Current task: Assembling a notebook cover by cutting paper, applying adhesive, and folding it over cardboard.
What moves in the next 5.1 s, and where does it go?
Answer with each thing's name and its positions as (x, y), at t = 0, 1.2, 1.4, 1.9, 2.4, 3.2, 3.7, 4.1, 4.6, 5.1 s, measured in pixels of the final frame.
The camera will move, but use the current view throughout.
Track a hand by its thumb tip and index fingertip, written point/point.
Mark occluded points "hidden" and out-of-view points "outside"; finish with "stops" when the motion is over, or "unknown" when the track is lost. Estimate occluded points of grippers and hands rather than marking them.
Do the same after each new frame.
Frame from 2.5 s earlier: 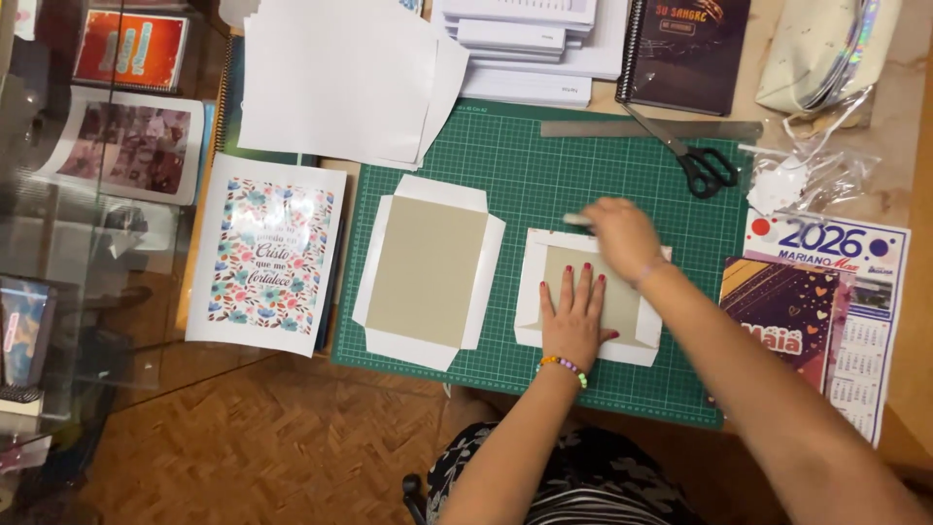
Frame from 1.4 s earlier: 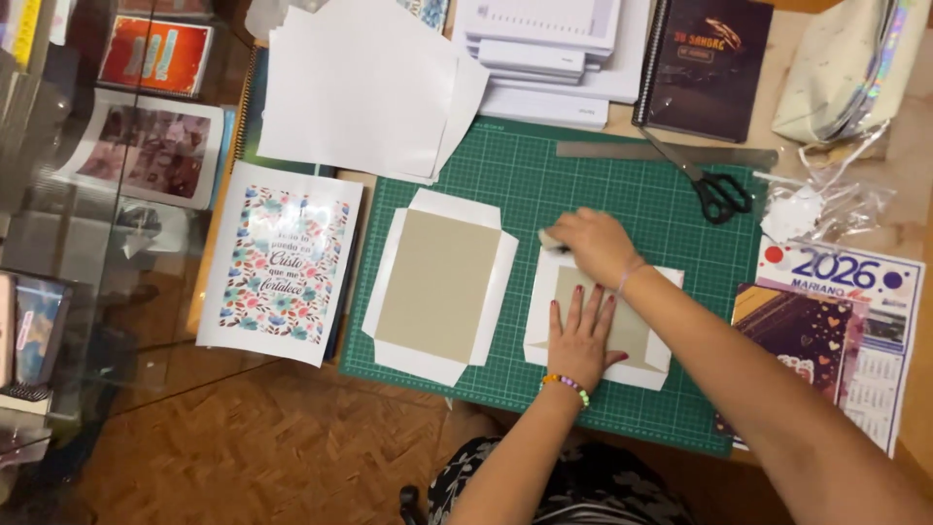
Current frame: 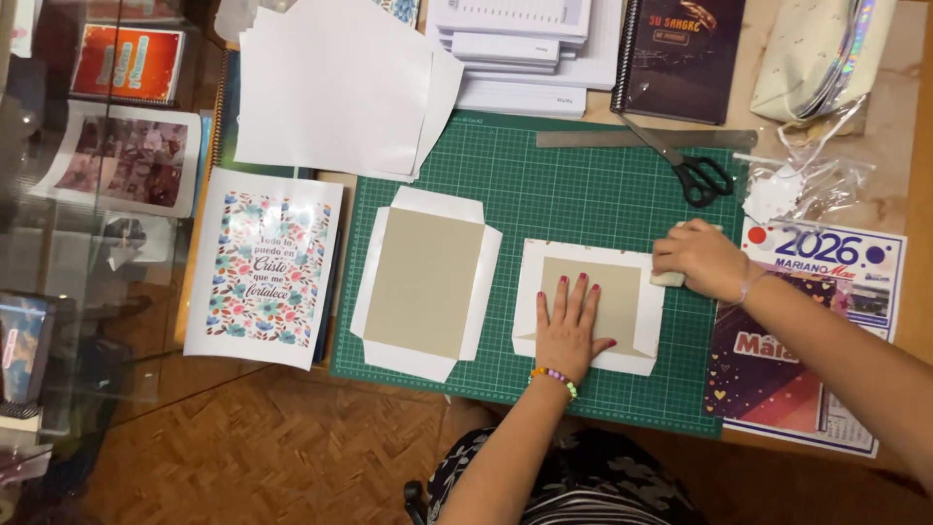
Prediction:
floral Berenice cover board: (589, 306) (588, 304) (592, 305) (582, 260) (617, 230) (613, 285) (596, 306) (595, 257) (597, 305) (585, 287)
beige smoothing pad: (674, 262) (597, 203) stops
left hand: (614, 341)/(598, 286) (561, 314)/(545, 268) (563, 312)/(546, 265) (550, 269)/(552, 267) (650, 337)/(645, 263) (523, 274)/(547, 257) (517, 290)/(534, 275) (524, 258)/(524, 253) (520, 287)/(534, 271) (606, 351)/(608, 304)
right hand: (673, 270)/(660, 273) (663, 293)/(684, 267) (652, 284)/(659, 269) (659, 242)/(684, 202) (652, 276)/(632, 269) (683, 296)/(663, 272) (653, 314)/(636, 293) (661, 272)/(652, 266) (654, 301)/(642, 282) (601, 219)/(558, 194)

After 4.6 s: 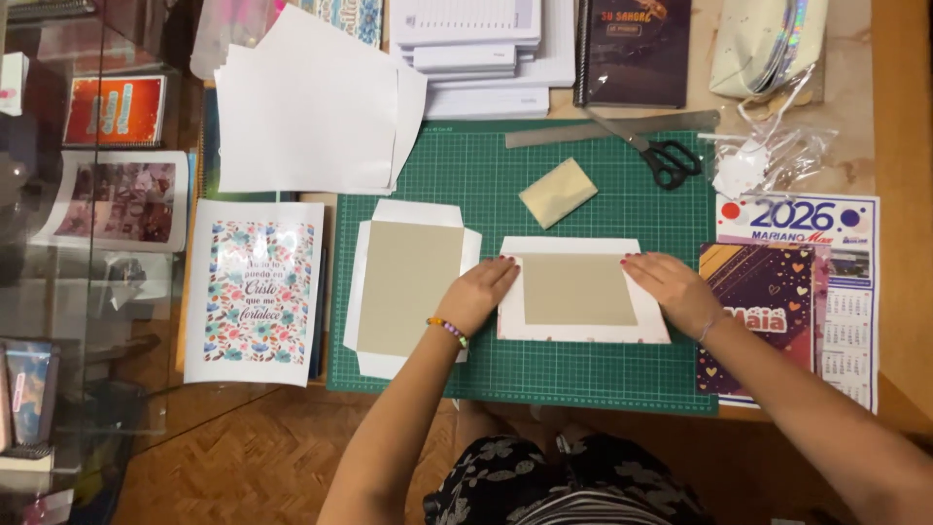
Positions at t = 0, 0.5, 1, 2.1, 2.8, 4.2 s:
floral Berenice cover board: (577, 292) (560, 274) stops
beige smoothing pad: (557, 193) (550, 190) (570, 191) (553, 216) (492, 214) (540, 211)
left hand: (506, 284)/(518, 267) (595, 337)/(591, 291) (602, 319)/(584, 260) (590, 319)/(581, 258) (589, 321)/(577, 278) (591, 317)/(581, 267)
right hand: (637, 284)/(624, 266) (577, 209)/(532, 189) (577, 208)/(568, 177) (577, 223)/(563, 224) (509, 221)/(498, 219) (567, 224)/(564, 214)

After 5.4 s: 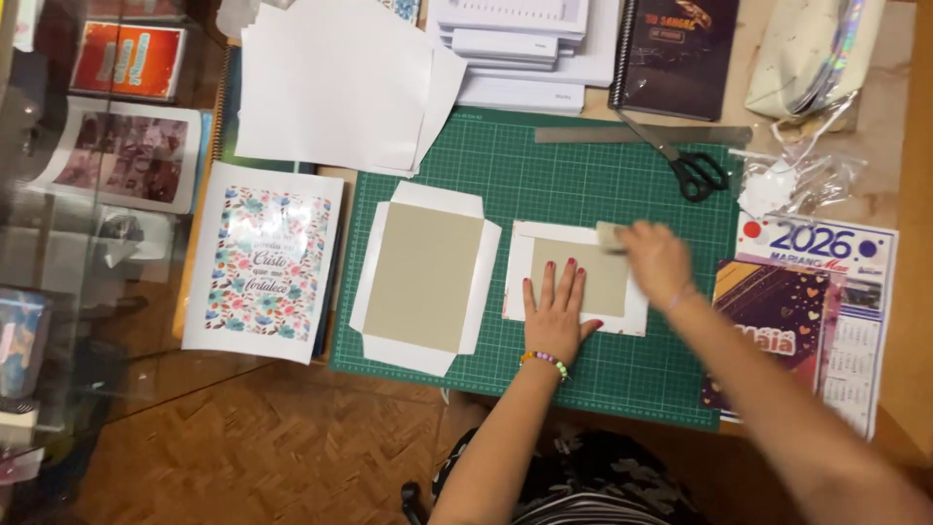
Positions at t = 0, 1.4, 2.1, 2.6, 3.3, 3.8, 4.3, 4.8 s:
beige smoothing pad: (617, 238) (549, 248) (532, 249) (534, 231) (533, 225) (617, 230) (676, 243) (585, 166)
right hand: (627, 249)/(620, 243) (564, 257)/(549, 252) (540, 253)/(538, 256) (540, 229)/(527, 238) (539, 236)/(518, 242) (608, 248)/(594, 248) (662, 255)/(651, 260) (582, 187)/(553, 158)

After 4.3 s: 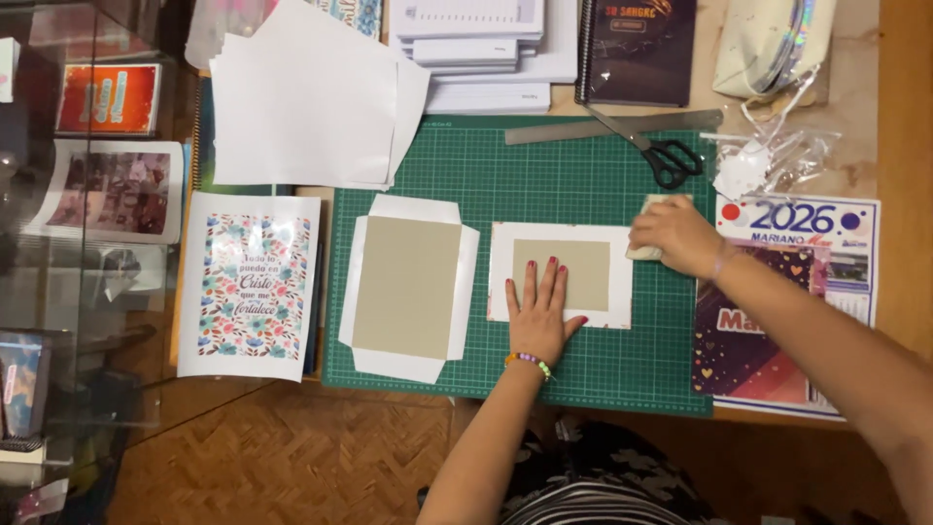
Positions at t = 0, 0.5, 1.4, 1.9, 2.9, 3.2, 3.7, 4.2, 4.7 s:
floral Berenice cover board: (561, 274) (561, 274) (575, 257) (532, 255) (570, 261) (635, 276) (739, 307) (736, 315) (737, 321)
beige smoothing pad: (655, 229) (555, 160) stops
left hand: (586, 319)/(564, 268) (586, 319)/(564, 267) (591, 334)/(567, 280) (509, 275)/(502, 267) (536, 276)/(529, 262) (606, 295)/(597, 279) (696, 313)/(674, 311) (697, 322)/(669, 319) (471, 239)/(468, 229)
right hand: (646, 241)/(635, 247) (558, 181)/(527, 154) (632, 244)/(622, 231) (578, 296)/(594, 246) (616, 291)/(632, 260) (678, 299)/(700, 273) (754, 333)/(798, 319) (747, 341)/(769, 321) (564, 266)/(575, 226)

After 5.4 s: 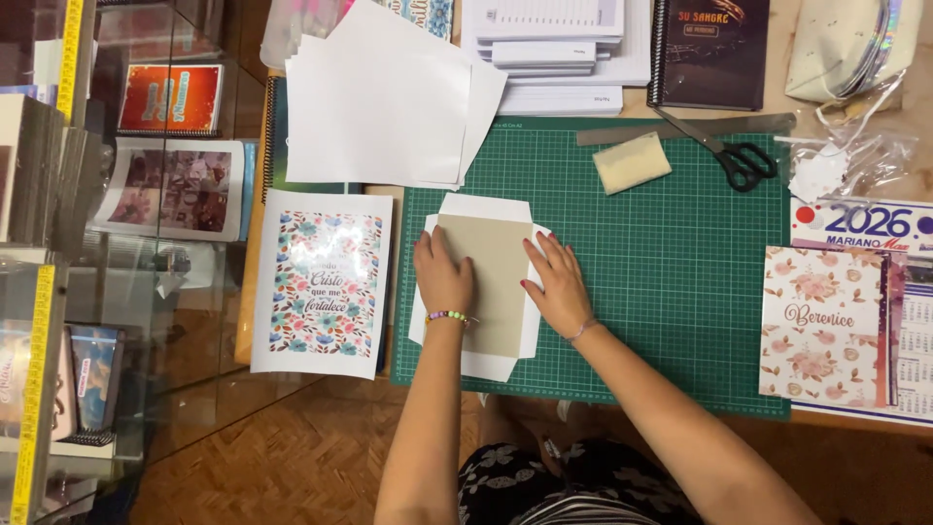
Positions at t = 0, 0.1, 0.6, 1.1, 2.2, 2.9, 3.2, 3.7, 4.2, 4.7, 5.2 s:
grey cardboard with white paper flaps: (480, 286) (480, 284) (483, 282) (484, 288) (655, 213) (608, 314) (599, 312) (611, 273) (611, 296) (587, 309) (584, 295)
beige smoothing pad: (631, 162) (631, 162) (631, 162) (631, 162) (631, 162) (631, 162) (631, 162) (631, 162) (631, 162) (631, 165) (617, 202)
left hand: (467, 263)/(436, 228) (479, 269)/(438, 225) (489, 272)/(444, 227) (489, 265)/(442, 226) (534, 245)/(550, 237) (541, 257)/(553, 245) (536, 264)/(544, 253) (546, 239)/(547, 243) (548, 251)/(543, 249) (571, 274)/(584, 255) (622, 300)/(609, 251)
right hand: (523, 282)/(523, 242) (522, 278)/(528, 230) (548, 248)/(567, 214) (543, 233)/(558, 209) (704, 255)/(713, 199) (653, 249)/(645, 241) (641, 260)/(632, 244) (643, 246)/(633, 245) (645, 254)/(633, 248) (648, 205)/(637, 192) (610, 210)/(614, 209)

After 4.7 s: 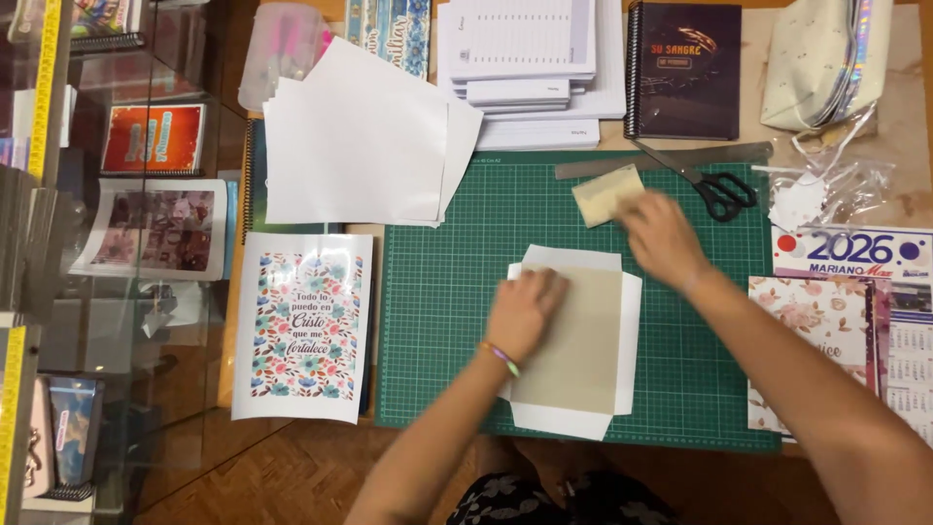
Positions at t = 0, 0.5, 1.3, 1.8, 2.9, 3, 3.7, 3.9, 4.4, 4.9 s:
beige smoothing pad: (608, 194) (596, 230) (551, 245) (555, 259) (538, 268) (542, 242) (568, 260) (573, 246) (571, 238) (583, 187)
left hand: (553, 304)/(566, 285) (605, 330)/(590, 280) (605, 333)/(588, 283) (605, 333)/(583, 291) (600, 332)/(583, 299) (603, 334)/(585, 297) (585, 326)/(589, 312) (585, 324)/(592, 309) (584, 325)/(596, 306) (582, 322)/(597, 303)
right hand: (628, 232)/(616, 218) (590, 237)/(595, 235) (552, 249)/(555, 249) (564, 270)/(559, 270) (538, 271)/(534, 267) (549, 252)/(534, 237) (579, 277)/(562, 260) (584, 258)/(566, 242) (584, 247)/(563, 233) (579, 221)/(573, 213)

